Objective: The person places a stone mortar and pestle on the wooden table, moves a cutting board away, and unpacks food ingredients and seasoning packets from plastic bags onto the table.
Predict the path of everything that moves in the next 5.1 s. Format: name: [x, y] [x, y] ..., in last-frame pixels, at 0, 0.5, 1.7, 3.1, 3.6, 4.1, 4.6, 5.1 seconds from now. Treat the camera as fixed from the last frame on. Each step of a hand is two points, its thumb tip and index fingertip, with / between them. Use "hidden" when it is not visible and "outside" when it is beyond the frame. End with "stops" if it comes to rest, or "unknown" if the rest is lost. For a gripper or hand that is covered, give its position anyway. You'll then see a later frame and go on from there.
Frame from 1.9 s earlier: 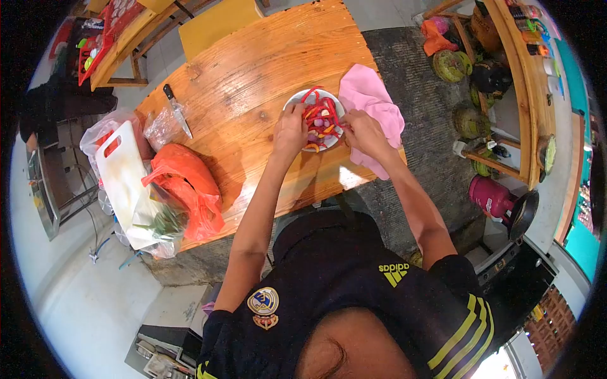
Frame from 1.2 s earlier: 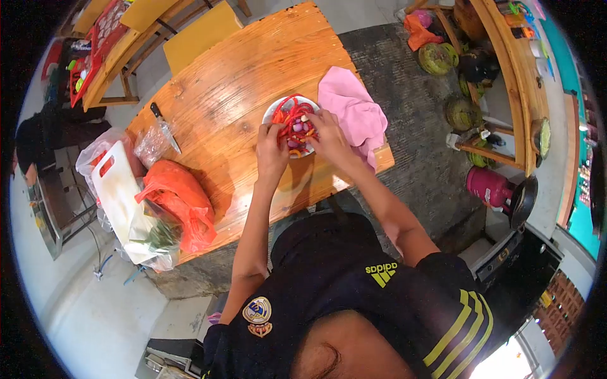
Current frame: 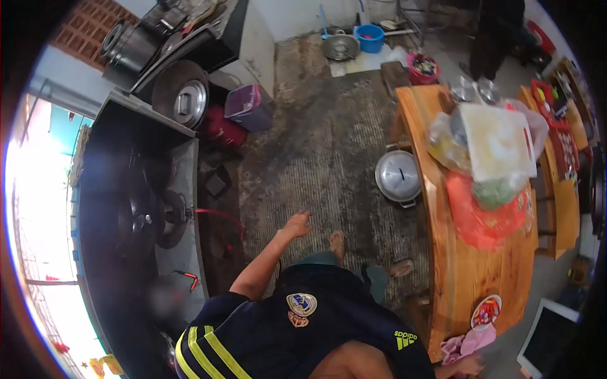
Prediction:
grey stone pestle: hidden hidden outside outside outside outside outside [201, 3]
cream square grill pan: [201, 9] [201, 9] [201, 9] [199, 10] [201, 6] [200, 6] [193, 19] [192, 20]
wire strainer with red handle: hidden hidden outside outside outside [197, 6] [185, 24] [184, 25]
left hand: [313, 229]/[310, 214] [291, 238]/[289, 241] [202, 13]/[197, 13] [193, 25]/[190, 28] [192, 25]/[189, 27] [190, 22]/[186, 23] [195, 26]/[193, 26] [199, 24]/[197, 24]
right hand: [466, 340]/[474, 343] [366, 178]/[372, 175] [280, 33]/[287, 36] outside outside outside/[228, 6] [222, 0]/[225, 4] [202, 13]/[200, 19]

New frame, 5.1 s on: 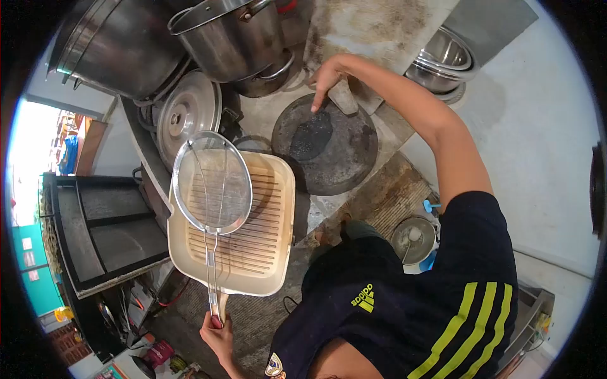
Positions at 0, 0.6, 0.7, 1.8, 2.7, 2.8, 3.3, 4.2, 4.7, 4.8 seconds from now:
round dark stone mortar: [324, 144] [330, 160] [339, 168] [348, 174] [378, 248] [377, 265] [363, 286] [358, 290] [349, 304] [348, 303]
grey stone pestle: [342, 97] [363, 130] [377, 142] [394, 223] [413, 315] [410, 333] [397, 349] [390, 350] [388, 348] [387, 346]
cream square grill pan: [231, 222] [231, 223] [233, 223] [234, 224] [250, 223] [253, 221] [257, 212] [266, 199] [261, 207] [261, 207]
wire strainer with red handle: [212, 183] [212, 183] [214, 182] [217, 181] [257, 172] [262, 171] [268, 163] [260, 151] [255, 159] [255, 159]
left hand: [225, 313]/[219, 319] [225, 313]/[218, 321] [223, 312]/[216, 320] [220, 313]/[212, 320] [194, 310]/[185, 306] [190, 309]/[180, 305] [190, 302]/[179, 293] [201, 288]/[182, 270] [302, 313]/[308, 300] [300, 298]/[315, 283]
right hand: [316, 113]/[312, 85] [341, 144]/[320, 104] [350, 152]/[337, 110] [395, 186]/[380, 190] [425, 269]/[407, 266] [426, 286]/[407, 281] [413, 307]/[397, 300] [408, 308]/[393, 302] [412, 304]/[393, 302] [412, 303]/[394, 298]

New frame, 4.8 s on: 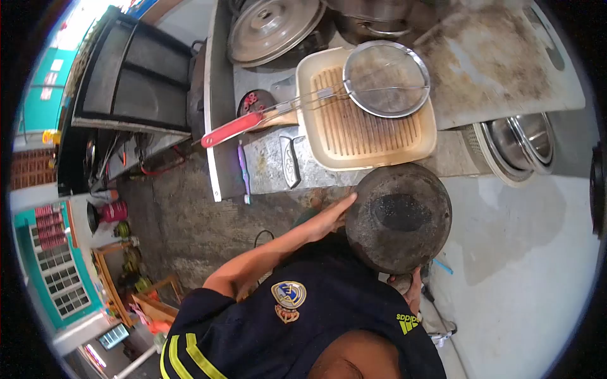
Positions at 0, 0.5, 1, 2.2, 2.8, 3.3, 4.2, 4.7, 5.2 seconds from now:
round dark stone mortar: [398, 218] [411, 219] [322, 278] [207, 275] [153, 250] [126, 227] [110, 264] [118, 306] [139, 346]
grey stone pestle: [399, 283] [398, 288] hidden [202, 269] [143, 252] [124, 225] [108, 259] [114, 297] [130, 339]
left hand: [352, 196]/[358, 200] [357, 184]/[372, 187] [298, 232]/[312, 237] [223, 275]/[232, 271] [162, 257]/[168, 256] [190, 308]/[195, 309] [118, 312]/[119, 310] [133, 321]/[133, 318] [137, 339]/[142, 336]
right hand: [420, 267]/[401, 260] [404, 273]/[423, 259] [368, 309]/[362, 306] [184, 279]/[200, 279] [138, 259]/[144, 258] [123, 231]/[125, 233] [107, 260]/[109, 262] [114, 302]/[116, 299] [133, 343]/[135, 341]

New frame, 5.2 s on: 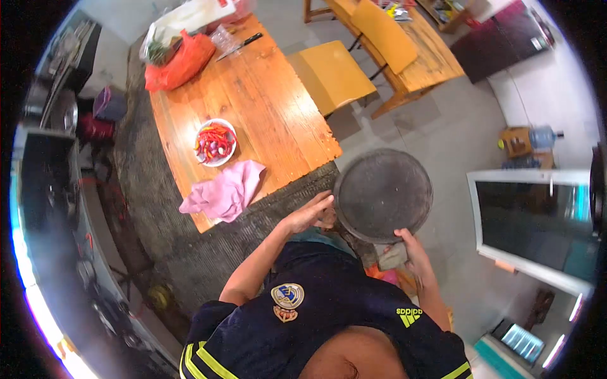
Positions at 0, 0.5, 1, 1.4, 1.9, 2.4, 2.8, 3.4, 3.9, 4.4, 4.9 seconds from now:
round dark stone mortar: [382, 195] [299, 103] [263, 88] [257, 86] stops
grey stone pestle: [393, 256] [345, 129] [317, 87] [309, 80] [306, 114] [287, 145] [288, 140] stops
left hand: [328, 197]/[329, 194] [286, 137]/[273, 133] [267, 115]/[251, 121] [261, 111]/[247, 118] [288, 131]/[280, 141] [300, 147]/[293, 155] [299, 141]/[294, 154] [307, 145]/[304, 158] [318, 146]/[314, 156] [295, 146]/[289, 157] [296, 142]/[287, 151]
right hand: [396, 230]/[390, 232] [328, 106]/[326, 116] [292, 80]/[295, 90] [284, 75]/[292, 87] [301, 113]/[303, 117] [284, 146]/[286, 142] [330, 97]/[325, 96] [299, 88]/[273, 93] [265, 75]/[245, 75] [213, 50]/[210, 50] [167, 29]/[167, 18]

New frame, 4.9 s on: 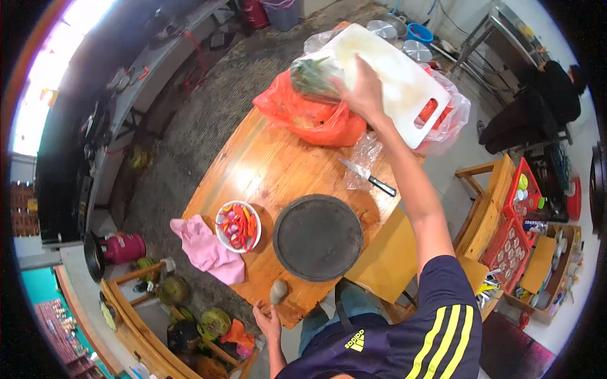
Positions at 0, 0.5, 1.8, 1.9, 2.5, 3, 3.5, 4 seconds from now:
white plastic cutting board: [384, 81] [384, 84] [384, 121] [321, 147] [150, 349] stops
left hand: [271, 307]/[260, 301] [267, 311]/[257, 304] [273, 342]/[269, 340] [267, 345]/[265, 343] outside outside [192, 376]/[187, 369] [226, 356]/[248, 342]
right hand: [338, 78]/[359, 61] [435, 98]/[450, 93] [414, 175]/[403, 169] [385, 190]/[375, 183] [142, 325]/[145, 320] [146, 334]/[150, 334] [194, 358]/[197, 361] [248, 374]/[234, 363]

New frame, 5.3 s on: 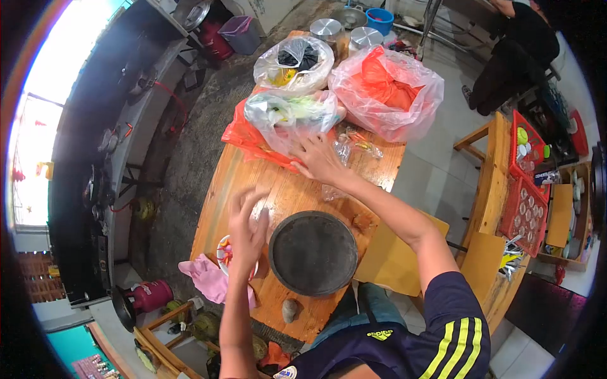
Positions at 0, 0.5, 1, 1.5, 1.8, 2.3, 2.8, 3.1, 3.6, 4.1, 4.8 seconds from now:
small black plastic bag: [298, 57] [298, 57] [298, 57] [298, 57] [298, 57] [291, 59] [297, 58] [302, 51] [307, 45] [340, 51] [273, 179]
whitish plastic bag with yellow packets: [293, 66] [293, 66] [293, 66] [293, 66] [288, 64] [285, 64] [282, 65] [277, 65] stops
left hand: [266, 211]/[266, 199] [263, 120]/[257, 87] [263, 119]/[256, 85] [262, 148]/[267, 135] [272, 148]/[270, 136] [276, 149]/[271, 135] [268, 145]/[255, 109] [284, 140]/[241, 96] [286, 147]/[244, 99] [279, 145]/[247, 99] [240, 182]/[235, 171]
right hand: [296, 162]/[292, 149] [314, 132]/[318, 101] [325, 127]/[327, 67] [301, 52]/[300, 47] [305, 72]/[291, 65] [292, 54]/[285, 42] [295, 45]/[298, 30] [292, 30]/[299, 19] [306, 16]/[309, 6] [346, 15]/outside [280, 199]/[265, 196]

